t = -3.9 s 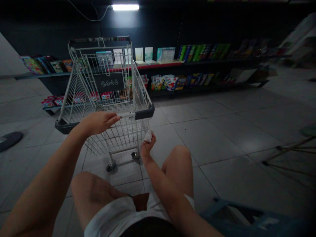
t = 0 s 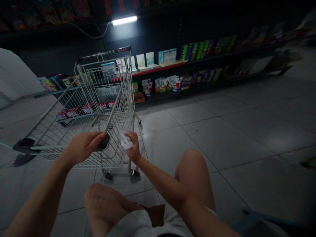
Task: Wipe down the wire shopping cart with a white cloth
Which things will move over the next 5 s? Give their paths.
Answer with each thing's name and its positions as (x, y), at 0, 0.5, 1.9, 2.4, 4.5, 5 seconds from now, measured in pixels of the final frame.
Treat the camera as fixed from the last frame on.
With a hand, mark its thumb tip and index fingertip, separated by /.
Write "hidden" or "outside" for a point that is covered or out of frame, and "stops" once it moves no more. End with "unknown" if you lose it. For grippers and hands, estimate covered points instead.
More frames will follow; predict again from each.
wire shopping cart: (91, 113) (90, 112) (92, 110) (90, 119) (94, 124) (108, 125)
white cloth: (126, 142) (122, 110) (126, 156) (108, 110) (88, 123) (135, 95)
left hand: (105, 135)/(98, 144) (115, 130)/(108, 134) (113, 132)/(108, 134) (116, 138)/(111, 135) (71, 137)/(68, 148) (72, 139)/(69, 150)
right hand: (123, 144)/(121, 140) (120, 112)/(119, 110) (123, 154)/(124, 151) (109, 109)/(107, 107) (85, 128)/(88, 118) (128, 97)/(133, 94)

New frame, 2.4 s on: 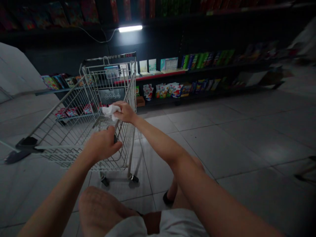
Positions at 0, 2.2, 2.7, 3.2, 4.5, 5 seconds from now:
wire shopping cart: (94, 118) (96, 124) (111, 126) (116, 126) (119, 122) (122, 117)
white cloth: (112, 111) (91, 123) (139, 99) (161, 95) (129, 153) (157, 95)
left hand: (118, 139)/(113, 136) (74, 136)/(70, 147) (74, 137)/(70, 149) (81, 130)/(80, 140) (132, 107)/(130, 115) (131, 107)/(129, 115)
right hand: (113, 111)/(110, 108) (88, 128)/(91, 118) (132, 100)/(136, 98) (156, 97)/(156, 91) (130, 151)/(127, 147) (158, 103)/(152, 99)

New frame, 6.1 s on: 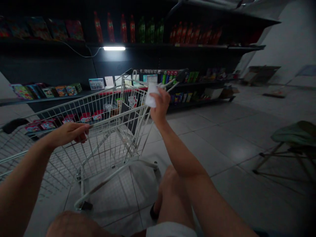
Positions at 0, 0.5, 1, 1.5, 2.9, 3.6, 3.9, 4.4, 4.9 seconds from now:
wire shopping cart: (96, 135) (90, 137) (85, 138) (83, 141) (81, 138) (71, 147) (65, 152) (39, 160) (24, 161)
white cloth: (152, 96) (175, 74) (127, 122) (115, 171) (141, 128) (148, 102) (140, 101) (97, 100) (83, 100)
left hand: (91, 127)/(87, 136) (107, 119)/(105, 121) (124, 114)/(118, 125) (124, 113)/(120, 123) (120, 118)/(118, 123) (108, 123)/(102, 128) (98, 129)/(91, 133) (86, 116)/(84, 133) (78, 124)/(79, 140)
right hand: (154, 101)/(148, 96) (177, 80)/(172, 74) (131, 127)/(123, 122) (117, 174)/(112, 172) (140, 121)/(140, 120) (151, 95)/(148, 96) (141, 86)/(137, 85) (96, 100)/(97, 98) (84, 100)/(82, 102)

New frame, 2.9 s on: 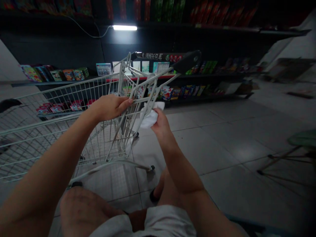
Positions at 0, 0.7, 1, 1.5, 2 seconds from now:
wire shopping cart: (91, 120) (81, 127) (76, 131) (53, 134) (38, 134)
white cloth: (151, 115) (163, 86) (156, 84) (110, 79) (94, 76)
left hand: (131, 102)/(128, 108) (119, 106)/(112, 111) (109, 111)/(101, 116) (100, 93)/(96, 113) (91, 100)/(91, 119)
right hand: (150, 108)/(151, 107) (168, 79)/(165, 79) (158, 66)/(154, 64) (109, 78)/(109, 75) (96, 77)/(94, 78)

